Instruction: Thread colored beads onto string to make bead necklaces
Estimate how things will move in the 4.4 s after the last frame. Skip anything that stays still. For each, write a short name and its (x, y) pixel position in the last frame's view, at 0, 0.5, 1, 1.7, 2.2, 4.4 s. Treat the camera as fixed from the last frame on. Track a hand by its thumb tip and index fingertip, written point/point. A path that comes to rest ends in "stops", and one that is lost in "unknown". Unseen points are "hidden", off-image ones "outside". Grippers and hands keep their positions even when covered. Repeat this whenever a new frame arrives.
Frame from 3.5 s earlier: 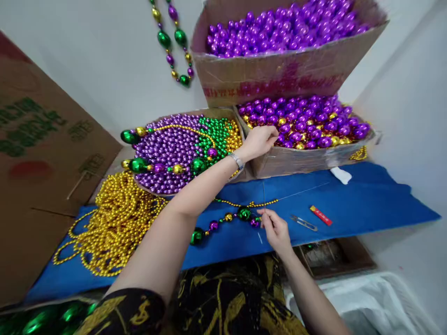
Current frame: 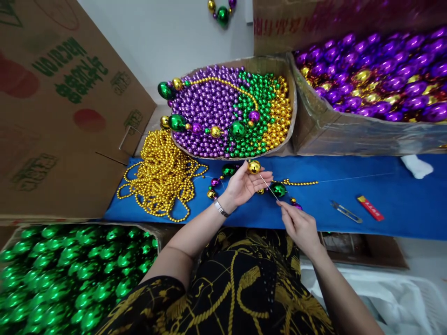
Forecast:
large gold bead: (254, 167) (260, 172) (270, 183) (272, 196) (272, 197) (298, 209)
small light purple bead: hidden hidden hidden (251, 168) (254, 171) (312, 209)
left hand: (246, 162)/(264, 170) (253, 164)/(268, 174) (256, 176)/(261, 170) (250, 166)/(252, 163) (253, 170)/(252, 165) (285, 211)/(288, 198)
right hand: (283, 212)/(276, 202) (283, 209)/(276, 200) (282, 205)/(278, 198) (278, 209)/(273, 200) (279, 210)/(273, 203) outside/(429, 187)

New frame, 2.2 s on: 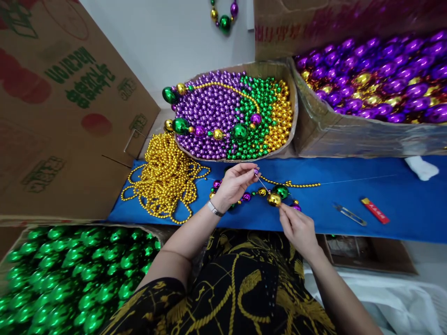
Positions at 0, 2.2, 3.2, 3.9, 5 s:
long beading needle: (267, 190) hidden (310, 178) outside (347, 162)
partly strung bead necklace: (247, 196) (243, 189) (240, 189) (237, 193) (238, 195)
large gold bead: (275, 199) (301, 211) (292, 206) stops
small light purple bead: (256, 173) (315, 211) (302, 207) stops
left hand: (256, 172)/(255, 167) (288, 213)/(290, 200) (273, 211)/(283, 203) (261, 204)/(272, 195) (248, 176)/(246, 169)
right hand: (281, 212)/(275, 204) outside/(434, 189) (320, 185)/(322, 180) outside (346, 194)/(339, 189)

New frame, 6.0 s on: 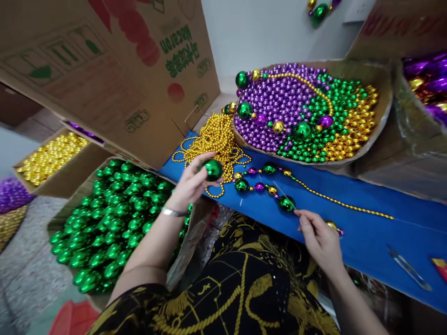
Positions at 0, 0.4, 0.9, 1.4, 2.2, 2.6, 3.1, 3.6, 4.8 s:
long beading needle: (285, 195) (297, 199) (296, 202) (294, 202) (284, 207) (283, 211) (295, 214) (299, 219) (374, 209)
large green bead: (213, 169) (268, 175) (273, 179) (253, 168) (258, 180) (257, 185) (278, 198) (284, 209) (358, 228)
left hand: (207, 168)/(213, 156) (268, 162)/(281, 167) (277, 175)/(286, 172) (257, 165)/(262, 158) (267, 181)/(265, 176) (270, 188)/(267, 179) (294, 205)/(286, 187) (299, 221)/(293, 197) (346, 156)/(352, 158)
right hand: (302, 219)/(295, 212) (317, 227)/(311, 220) (311, 223)/(307, 217) (316, 228)/(311, 222) (301, 231)/(294, 225) (299, 234)/(293, 229) (306, 233)/(300, 226) (305, 230)/(299, 224) (367, 245)/(367, 240)

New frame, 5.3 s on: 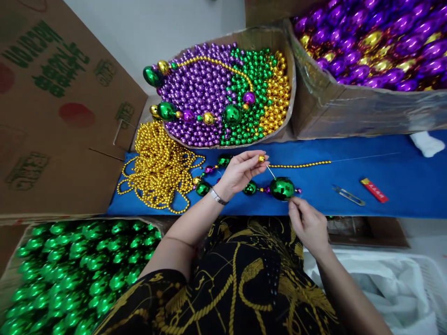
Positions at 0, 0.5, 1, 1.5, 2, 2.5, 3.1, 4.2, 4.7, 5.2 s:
long beading needle: (275, 178) (285, 192) (294, 184) (304, 175) (317, 159) (284, 168) (281, 171) (287, 159) (277, 163) (273, 168)
large green bead: (282, 189) (284, 194) (287, 198) (293, 195) stops
small gold bead: (262, 158) (277, 181) hidden hidden hidden hidden hidden hidden hidden hidden
large purple bead: hidden hidden hidden hidden (364, 45) (272, 147) (269, 152) (295, 174) (286, 177) (283, 180)
left hand: (261, 158)/(264, 154) (278, 184)/(279, 177) (296, 186)/(301, 187) (352, 89)/(358, 85) (356, 63)/(370, 44) (270, 145)/(272, 140) (273, 155)/(269, 144) (242, 136)/(246, 138) (257, 140)/(262, 137) (257, 146)/(260, 144)
right hand: (291, 205)/(287, 201) (291, 205)/(287, 201) (298, 198)/(293, 188) (314, 185)/(304, 183) (319, 186)/(308, 180) (300, 194)/(293, 186) (294, 193)/(288, 185) (299, 186)/(296, 182) (292, 190)/(287, 184) (290, 193)/(285, 187)

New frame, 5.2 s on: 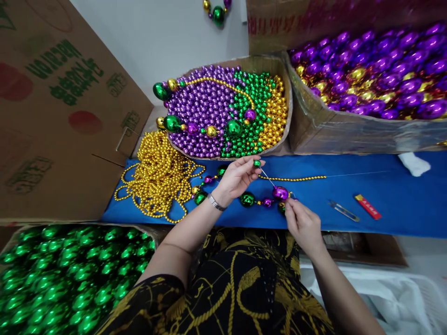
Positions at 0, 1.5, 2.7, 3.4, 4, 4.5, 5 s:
long beading needle: (270, 181) (309, 184) hidden (420, 166) outside (445, 162) (441, 160)
partly strung bead necklace: (235, 194) (235, 194) (231, 192) (231, 193) (243, 199) (226, 199) (223, 196)
large green bead: (283, 207) (283, 207) (295, 211) hidden hidden (277, 199) (273, 198)
small gold bead: hidden hidden hidden hidden (302, 208) (284, 198) (284, 198)
large purple bead: (280, 194) (316, 191) hidden (307, 205) (312, 208) (292, 198) (292, 198)
small green bead: (257, 164) (311, 174) hidden hidden (328, 207) (300, 198) (300, 198)
left hand: (256, 161)/(259, 159) (313, 172)/(306, 167) (312, 201)/(312, 202) (310, 206)/(311, 200) (285, 214)/(292, 203) (277, 210)/(280, 197) (261, 208)/(259, 182)
right hand: (287, 207)/(282, 200) (319, 205)/(317, 198) (325, 200)/(321, 197) (388, 184)/(375, 189) (419, 180)/(414, 186) unknown

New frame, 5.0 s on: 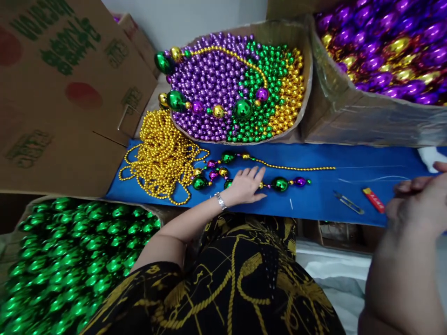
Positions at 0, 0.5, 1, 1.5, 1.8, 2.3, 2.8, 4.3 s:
long beading needle: outside outside outside (366, 155) (348, 161) (335, 164) (337, 169) (283, 174)
large green bead: (279, 184) (279, 184) (274, 184) (265, 180) stops
small gold bead: (291, 182) (291, 182) (283, 183) (273, 174) (273, 174) (273, 174) (273, 174) hidden
large purple bead: (300, 182) (300, 182) (291, 186) (281, 174) stops
small green bead: (309, 181) (309, 181) (301, 189) (289, 180) stops
left hand: (266, 196)/(266, 170) (244, 198)/(258, 184) (272, 192)/(283, 186) (263, 154)/(262, 148) (236, 130)/(238, 128) (330, 103)/(329, 104) (400, 59)/(417, 36) (261, 139)/(278, 151)
right hand: outside/(439, 172) outside/(434, 168) (424, 172)/(407, 168) (355, 189)/(345, 180) (339, 191)/(334, 182) (331, 192)/(324, 184) (337, 194)/(327, 187) (296, 197)/(290, 191)

